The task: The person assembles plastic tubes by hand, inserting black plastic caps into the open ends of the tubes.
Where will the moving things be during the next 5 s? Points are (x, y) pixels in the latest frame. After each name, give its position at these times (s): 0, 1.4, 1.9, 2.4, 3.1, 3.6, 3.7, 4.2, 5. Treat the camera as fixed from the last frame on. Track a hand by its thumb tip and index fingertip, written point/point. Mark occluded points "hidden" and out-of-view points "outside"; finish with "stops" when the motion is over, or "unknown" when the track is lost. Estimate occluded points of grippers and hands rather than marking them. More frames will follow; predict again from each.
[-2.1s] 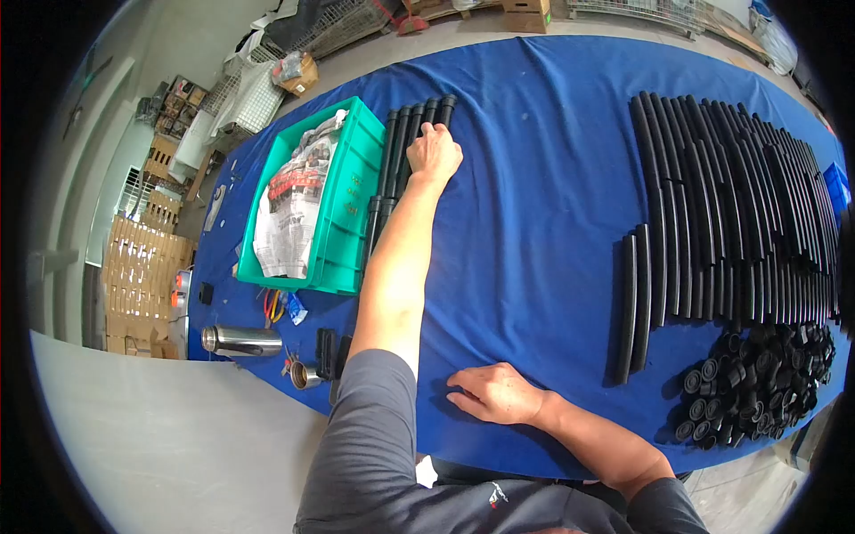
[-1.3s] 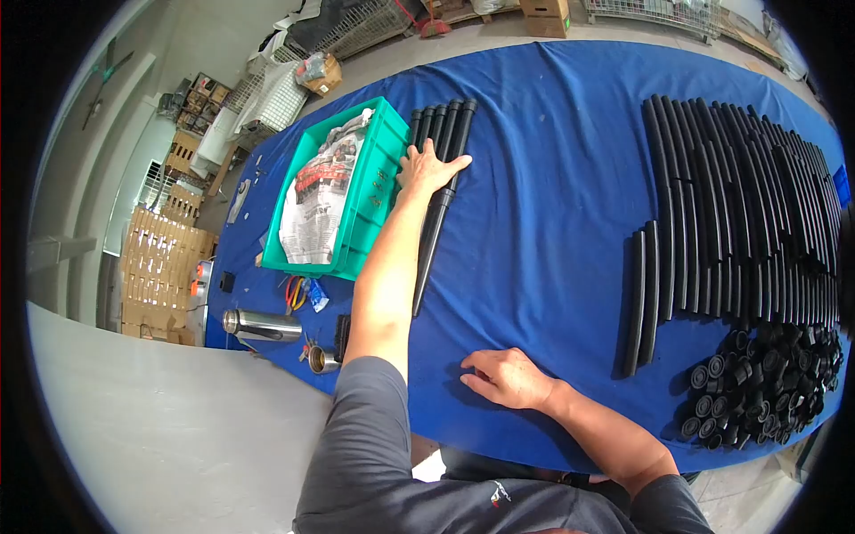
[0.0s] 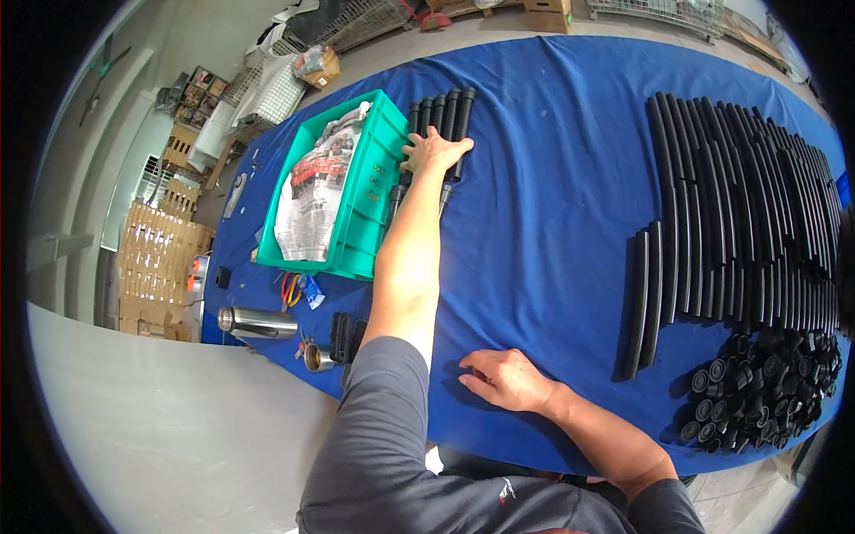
black plastic tube: (637, 306) (637, 306) (637, 306) (637, 306) (594, 293) (561, 333) (554, 338) (496, 422) (550, 438)
left hand: (470, 147)/(429, 130) (446, 217)/(405, 194) (447, 212)/(406, 195) (500, 245)/(473, 211) (610, 325)/(584, 276) (571, 361)/(577, 325) (566, 365)/(572, 333) (497, 445)/(505, 420) (544, 454)/(556, 440)
right hand: (466, 380)/(468, 366) (467, 381)/(468, 366) (467, 381)/(467, 366) (468, 409)/(483, 400) (634, 472)/(651, 464) (688, 388)/(703, 372) (687, 387)/(701, 370) (604, 457)/(634, 435) (569, 470)/(572, 445)

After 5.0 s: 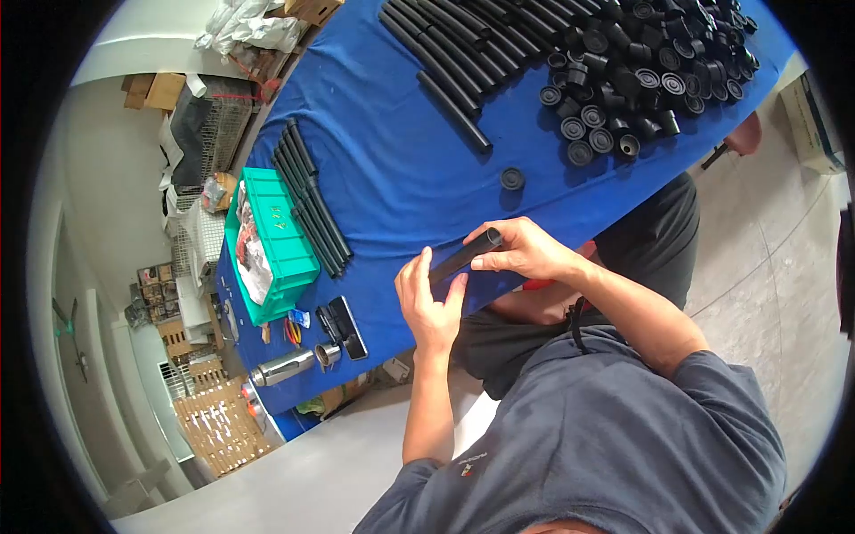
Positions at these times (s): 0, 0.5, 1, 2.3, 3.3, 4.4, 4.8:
black plastic tube: (457, 259) (429, 247) (445, 268) (399, 231) (405, 233) (421, 223) (425, 228)
black plastic cap: (513, 179) (513, 179) (513, 179) (456, 202) (461, 210) (482, 204) (486, 211)
left hand: (453, 271)/(426, 246) (446, 272)/(435, 255) (418, 262)/(438, 258) (417, 223)/(407, 213) (423, 223)/(416, 214) (396, 237)/(394, 223) (401, 240)/(395, 227)
right hand: (473, 264)/(467, 246) (473, 280)/(468, 245) (482, 267)/(459, 241) (456, 219)/(448, 191) (459, 223)/(449, 202) (467, 223)/(462, 201) (462, 233)/(462, 213)

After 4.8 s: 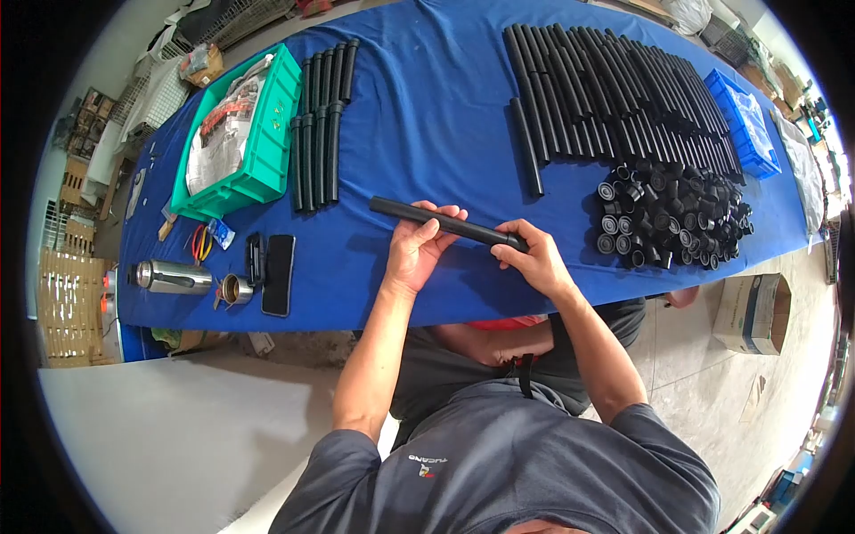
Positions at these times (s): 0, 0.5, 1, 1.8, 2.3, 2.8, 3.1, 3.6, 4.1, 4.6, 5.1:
black plastic cap: (518, 243) (516, 246) (516, 256) (513, 255) (513, 255) (513, 261) stops
right hand: (494, 249)/(497, 232) (493, 252)/(499, 235) (492, 260)/(497, 242) (492, 262)/(498, 244) (493, 260)/(500, 243) (491, 267)/(499, 251) (490, 263)/(498, 245) (486, 266)/(494, 250) (483, 265)/(491, 247) stops

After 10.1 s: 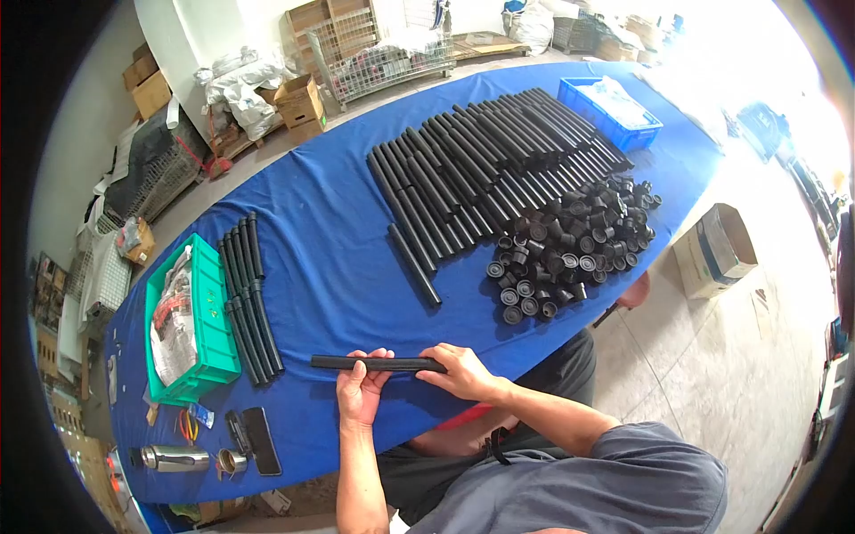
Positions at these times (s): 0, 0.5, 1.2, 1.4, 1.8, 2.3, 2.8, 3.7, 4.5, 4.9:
black plastic tube: (375, 364) (376, 362) (376, 365) (376, 366) (384, 359) (347, 341) (275, 323) stops
black plastic tube: (414, 264) (414, 264) (414, 264) (414, 264) (414, 264) (414, 264) (414, 264) (414, 264) (378, 284) (374, 319)
black plastic cap: (438, 366) (438, 365) (438, 370) (440, 371) (451, 359) (395, 302) (268, 281) stops
left hand: (359, 362)/(364, 354) (360, 360)/(363, 352) (358, 361)/(364, 351) (356, 363)/(361, 353) (327, 359)/(301, 346) (346, 354)/(334, 343) (283, 322)/(270, 304) (294, 306)/(277, 281) (390, 286)/(359, 266) (383, 316)/(379, 306)
right hand: (420, 376)/(423, 357) (420, 375)/(423, 356) (419, 380)/(419, 361) (420, 382)/(420, 363) (426, 367)/(425, 359) (429, 364)/(428, 327) (427, 365)/(424, 340) (426, 367)/(422, 355) (426, 368)/(424, 358) (427, 370)/(430, 366)

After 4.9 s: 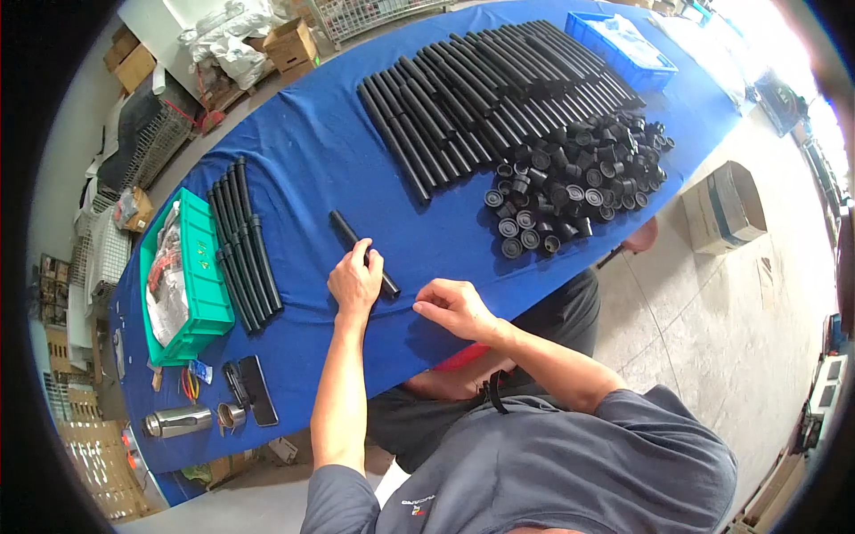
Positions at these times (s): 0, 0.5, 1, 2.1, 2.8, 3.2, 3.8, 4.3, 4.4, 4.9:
black plastic tube: (365, 254) (367, 255) (367, 254) (364, 287) (392, 315) (388, 308) (387, 312) (397, 314) (399, 313) (386, 316)
black plastic cap: hidden hidden (466, 214) (441, 234) stops
left hand: (372, 250)/(368, 240) (371, 251)/(368, 242) (372, 251)/(368, 243) (371, 274)/(361, 275) (388, 326)/(378, 304) (391, 319)/(380, 301) (386, 323)/(385, 332) (399, 324)/(395, 301) (402, 323)/(397, 299) (385, 312)/(405, 302)
right hand: (418, 307)/(421, 303) (515, 199)/(522, 167) (463, 234)/(469, 205) (422, 309)/(413, 280) (427, 313)/(415, 297) (420, 316)/(409, 291) (420, 314)/(414, 295) (425, 318)/(403, 295) (424, 318)/(405, 296) (419, 315)/(410, 296)

